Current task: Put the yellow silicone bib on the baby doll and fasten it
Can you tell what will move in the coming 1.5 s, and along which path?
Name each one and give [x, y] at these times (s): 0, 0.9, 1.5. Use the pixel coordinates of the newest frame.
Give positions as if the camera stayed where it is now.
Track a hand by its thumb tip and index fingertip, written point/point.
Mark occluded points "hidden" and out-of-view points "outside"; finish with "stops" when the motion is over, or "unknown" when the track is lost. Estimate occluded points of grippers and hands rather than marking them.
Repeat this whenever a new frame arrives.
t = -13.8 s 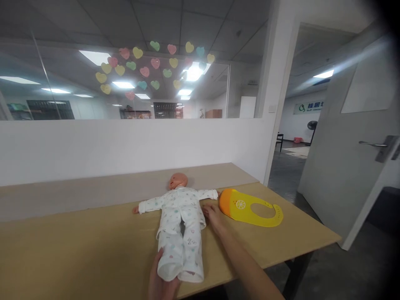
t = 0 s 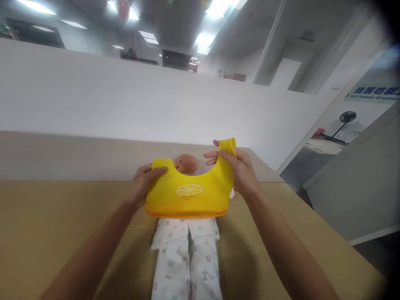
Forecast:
yellow silicone bib: [189, 193] [186, 193] [192, 203]
left hand: [168, 170]/[168, 171] [174, 175]/[171, 175] [172, 172]/[170, 170]
right hand: [221, 150]/[213, 143] [203, 167]/[204, 167] [224, 155]/[219, 152]

